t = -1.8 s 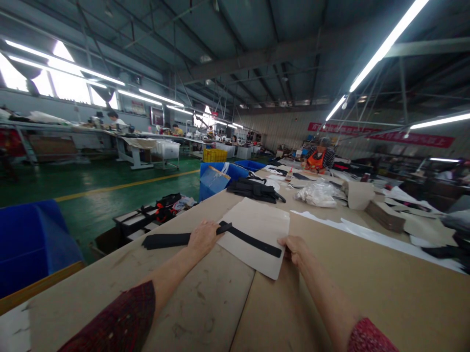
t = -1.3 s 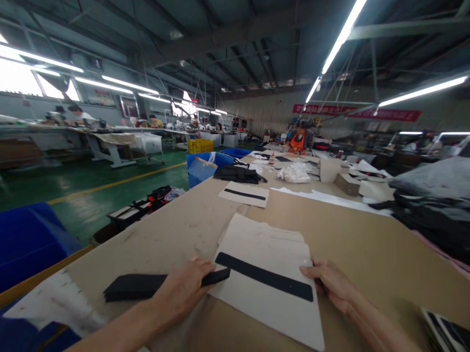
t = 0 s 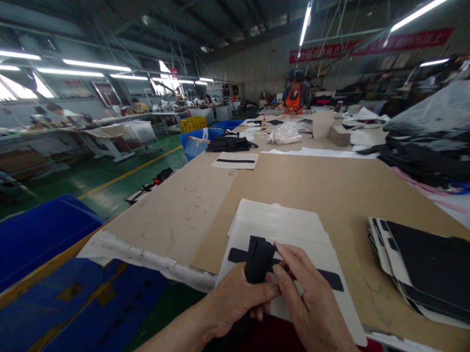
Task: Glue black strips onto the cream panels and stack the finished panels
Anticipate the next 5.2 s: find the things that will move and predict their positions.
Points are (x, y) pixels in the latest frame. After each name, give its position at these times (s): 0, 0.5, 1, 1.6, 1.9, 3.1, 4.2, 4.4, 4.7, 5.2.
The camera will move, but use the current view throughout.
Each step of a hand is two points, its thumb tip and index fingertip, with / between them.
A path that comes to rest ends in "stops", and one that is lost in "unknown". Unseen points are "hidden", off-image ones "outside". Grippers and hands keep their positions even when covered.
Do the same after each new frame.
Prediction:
bundle of black strips: (253, 279) (265, 291) (211, 289) (192, 266) (192, 267) (191, 263) (188, 259) (191, 257) stops
black strip: hidden hidden hidden (287, 262) (278, 254) (276, 244) stops
left hand: (285, 285)/(273, 301) (294, 305)/(282, 332) (226, 297)/(224, 302) (229, 260)/(239, 251) (229, 262)/(239, 251) (216, 266)/(239, 250) (219, 265)/(238, 248) (225, 259)/(243, 238) (234, 254)/(250, 236) (231, 257)/(244, 238)
right hand: (280, 270)/(271, 247) (275, 289)/(272, 293) unknown

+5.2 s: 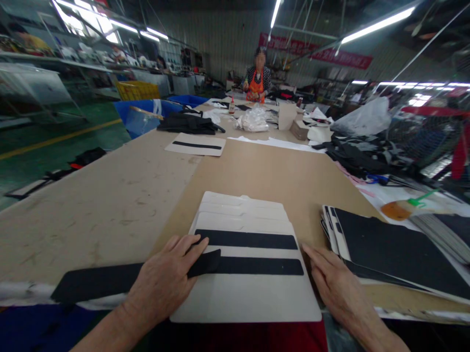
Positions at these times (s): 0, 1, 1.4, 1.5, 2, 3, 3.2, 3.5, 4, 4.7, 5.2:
bundle of black strips: (134, 278) (163, 284) (177, 288) (205, 290) (242, 272) (140, 265) (144, 264) (144, 265) (143, 264) (145, 259) (142, 259)
cream panel with black stripe: (248, 268) (316, 242) (343, 232) stops
black strip: (246, 240) (313, 208) (310, 210) stops
black strip: hidden hidden hidden hidden hidden (258, 228) (251, 232) (237, 227) (237, 228) (248, 226) (246, 225)
right hand: (311, 263)/(297, 247) (383, 242)/(364, 219) unknown

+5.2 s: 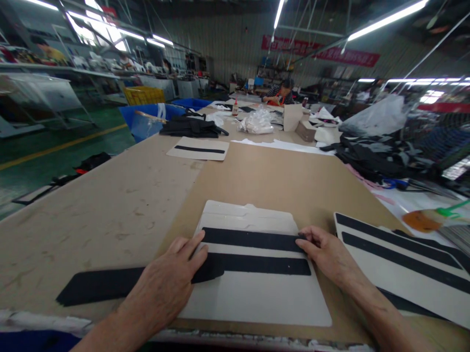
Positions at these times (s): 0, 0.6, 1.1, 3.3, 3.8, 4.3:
bundle of black strips: (136, 282) (136, 282) (143, 281) hidden hidden (314, 280)
cream panel with black stripe: (253, 266) (253, 266) (253, 266) (375, 236) (427, 274) hidden
left hand: (182, 274)/(208, 251) (181, 274)/(207, 250) (204, 265)/(216, 236) unknown
right hand: (298, 239)/(299, 241) (297, 237)/(297, 237) (290, 249)/(261, 232) (435, 275)/(407, 270) (462, 306)/(461, 310) unknown

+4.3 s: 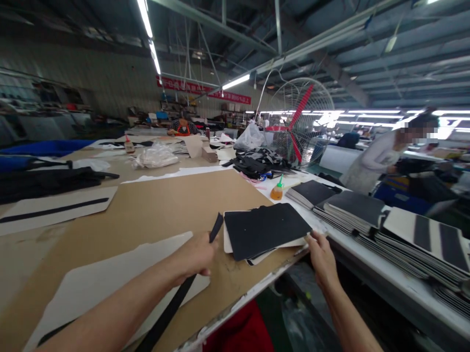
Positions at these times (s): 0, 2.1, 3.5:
bundle of black strips: (187, 284) outside outside
stack of cream panels: (121, 286) (121, 286) outside
left hand: (222, 245)/(223, 244) (44, 350)/(52, 345) outside

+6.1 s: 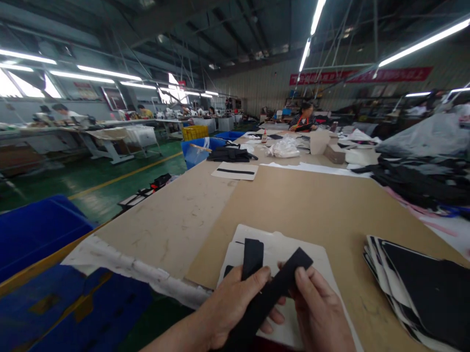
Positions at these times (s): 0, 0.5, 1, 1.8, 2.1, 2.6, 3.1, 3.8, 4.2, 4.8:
bundle of black strips: (250, 269) (251, 283) (251, 286) (190, 281) (189, 282) (189, 282) (188, 282) (185, 277) stops
black strip: (268, 298) (280, 276) (284, 279) (281, 264) (272, 260) (266, 256) (266, 254) (275, 259) stops
left hand: (272, 266)/(280, 288) (278, 295)/(276, 298) (275, 295)/(275, 302) (222, 288)/(238, 271) (224, 290)/(237, 270) (224, 291)/(236, 270) (222, 290)/(236, 270) (213, 285)/(236, 267) stops
right hand: (295, 270)/(287, 279) (291, 263)/(280, 256) (290, 285)/(280, 269) (262, 249)/(262, 251) (251, 247)/(249, 249) (249, 250)/(246, 253) (261, 256)/(257, 246) (313, 261)/(316, 262) (313, 259)/(314, 260) (314, 261)/(318, 259)

